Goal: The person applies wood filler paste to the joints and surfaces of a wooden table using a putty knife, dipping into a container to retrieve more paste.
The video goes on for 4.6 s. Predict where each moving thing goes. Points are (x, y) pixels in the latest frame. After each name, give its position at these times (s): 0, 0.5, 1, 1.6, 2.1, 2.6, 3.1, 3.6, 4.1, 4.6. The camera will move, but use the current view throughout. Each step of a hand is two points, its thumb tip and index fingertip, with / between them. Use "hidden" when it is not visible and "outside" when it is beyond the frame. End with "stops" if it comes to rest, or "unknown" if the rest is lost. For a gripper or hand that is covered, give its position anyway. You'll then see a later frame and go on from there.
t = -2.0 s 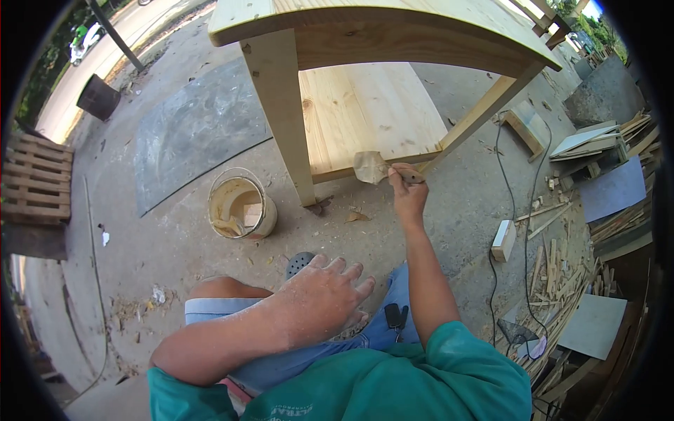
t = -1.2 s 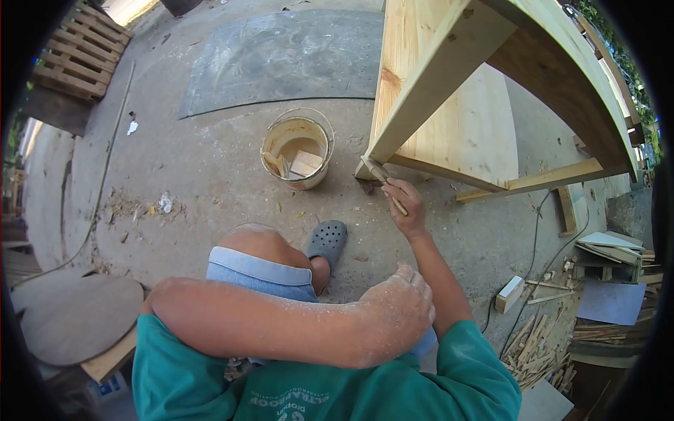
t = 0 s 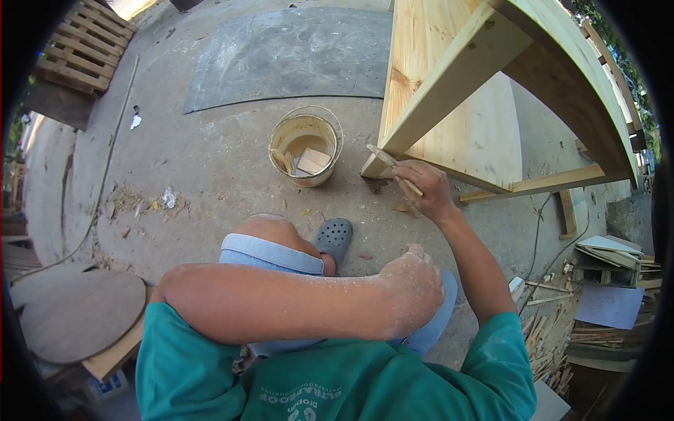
wooden-handled paintbrush: (391, 165) (417, 165) (504, 122) (412, 169) (585, 159) (624, 204) (613, 218) (528, 215) (339, 162) (299, 144)
left hand: (413, 314)/(419, 288) (417, 318)/(422, 288) (421, 310)/(428, 281) (417, 312)/(423, 283) (415, 304)/(425, 274) (422, 309)/(431, 278) (420, 304)/(428, 274) (417, 310)/(431, 284) (407, 323)/(409, 306) (393, 306)/(389, 279)
right hand: (400, 180)/(397, 173) (429, 192)/(428, 182) (503, 173)/(508, 162) (409, 207)/(407, 203) (593, 188)/(595, 180) (613, 214)/(616, 213) (616, 234)/(615, 230) (534, 229)/(531, 227) (353, 169)/(355, 162) (300, 140)/(302, 138)

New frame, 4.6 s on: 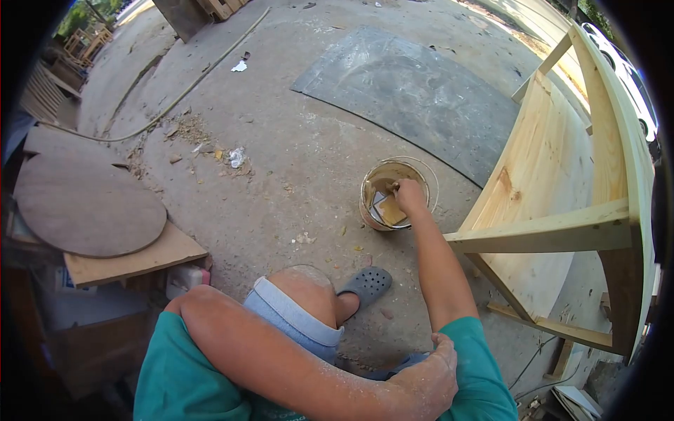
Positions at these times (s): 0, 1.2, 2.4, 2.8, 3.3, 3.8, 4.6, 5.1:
wooden-handled paintbrush: (392, 188) (482, 332) (472, 290) (511, 354) (520, 338) (520, 347) (540, 354) (602, 387)
left hand: (429, 391)/(435, 368) (436, 397)/(449, 379) (437, 402)/(450, 380) (435, 401)/(448, 379) (453, 390)/(462, 365) (457, 389)/(467, 363) (448, 397)/(461, 371) (450, 397)/(462, 373)
right hand: (395, 186)/(397, 185) (487, 348)/(485, 344) (458, 306)/(463, 304) (507, 362)/(508, 361) (520, 344)/(521, 343) (516, 360)/(516, 358) (534, 368)/(535, 367) (586, 404)/(587, 402)

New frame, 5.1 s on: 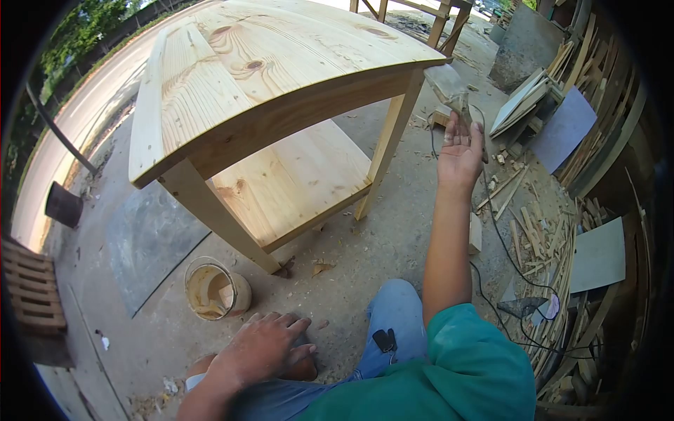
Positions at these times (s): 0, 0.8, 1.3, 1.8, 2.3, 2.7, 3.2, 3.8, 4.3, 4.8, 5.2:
wooden-handled paintbrush: (457, 102) (363, 178) (375, 137) (375, 179) (385, 135) (387, 133) (366, 171) (293, 221) (432, 158) (219, 216) (409, 111)
right hand: (471, 127)/(471, 124) (368, 179)/(370, 173) (379, 147)/(378, 142) (395, 204)/(394, 205) (402, 169)/(397, 168) (391, 176)/(388, 176) (376, 202)/(372, 199) (288, 222)/(290, 218) (432, 164)/(434, 160) (235, 250)/(221, 242) (428, 118)/(430, 111)

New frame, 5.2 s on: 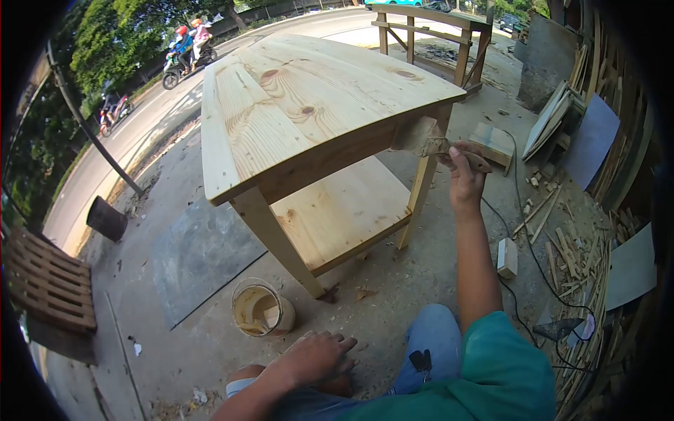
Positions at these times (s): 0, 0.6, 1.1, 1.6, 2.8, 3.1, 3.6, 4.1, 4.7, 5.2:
wooden-handled paintbrush: (437, 145) (256, 256) (496, 129) (435, 237) (417, 215) (440, 174) (445, 162) (467, 169) (327, 256) (333, 256)
right hand: (454, 151)/(455, 143) (294, 264)/(285, 261) (504, 139)/(505, 136) (440, 231)/(441, 229) (425, 221)/(423, 216) (447, 182)/(446, 177) (449, 163)/(449, 160) (467, 177)/(470, 172) (334, 247)/(334, 247) (343, 246)/(343, 246)

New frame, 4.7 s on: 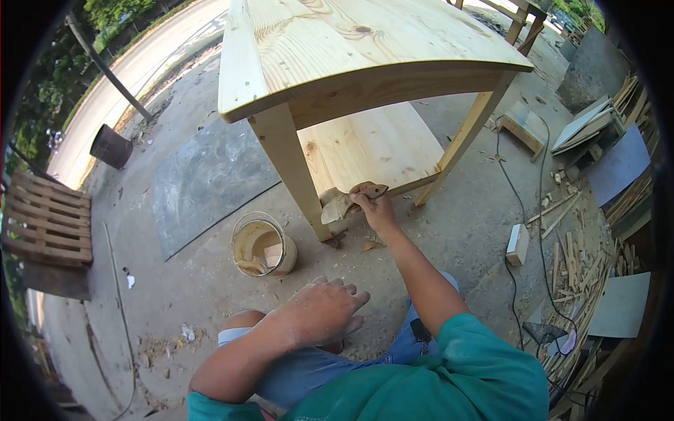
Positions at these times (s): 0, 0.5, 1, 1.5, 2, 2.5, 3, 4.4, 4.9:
wooden-handled paintbrush: (349, 200) (354, 201) (298, 194) (312, 221) (297, 221) (448, 221) (472, 238) (639, 157) outside
paste bucket with wire handle: (263, 246) (263, 246) (263, 246) (263, 246) (263, 246) (263, 246) (267, 250) (573, 140) (514, 11)
left hand: (359, 321)/(361, 299) (360, 321)/(367, 299) (363, 314)/(361, 300) (359, 328)/(360, 320) (360, 326)/(358, 322) (229, 197)/(227, 190) (258, 220)/(248, 220) (597, 87)/(589, 102) outside
right hand: (358, 191)/(357, 191) (368, 193)/(367, 192) (315, 203)/(307, 197) (327, 248)/(320, 246) (314, 234)/(307, 230) (459, 221)/(457, 218) (481, 232)/(480, 236) (636, 143)/(633, 146) outside

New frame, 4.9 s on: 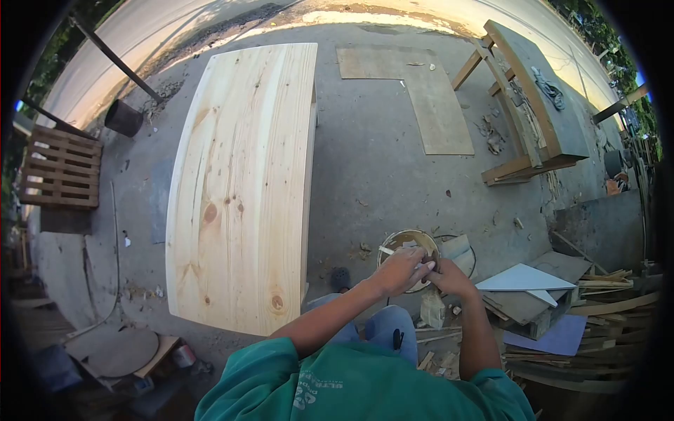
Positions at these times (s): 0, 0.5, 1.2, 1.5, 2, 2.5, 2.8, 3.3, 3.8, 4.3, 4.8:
wooden-handled paintbrush: (434, 299) (389, 155) (384, 137) (394, 137) (405, 130) (423, 139) (418, 139) (390, 154) (400, 140) (389, 128) (372, 128)
paste bucket with wire handle: (408, 260) (371, 146) (371, 137) stops
left hand: (429, 266)/(423, 255) (331, 218)/(323, 213) (295, 239)/(282, 246) (289, 230)/(277, 239) (352, 143)/(347, 134) (311, 115)/(295, 111) (350, 137)/(346, 128) (325, 110)/(308, 104) (356, 131)/(353, 126) (333, 188)/(321, 180) (296, 181)/(284, 185)
right hand: (422, 273)/(423, 274) (382, 140)/(383, 144) (380, 129)/(377, 129) (390, 127)/(386, 123) (405, 121)/(402, 114) (424, 132)/(421, 126) (418, 132)/(414, 127) (386, 150)/(379, 146) (396, 133)/(395, 127) (386, 120)/(386, 119) (371, 127)/(371, 125)

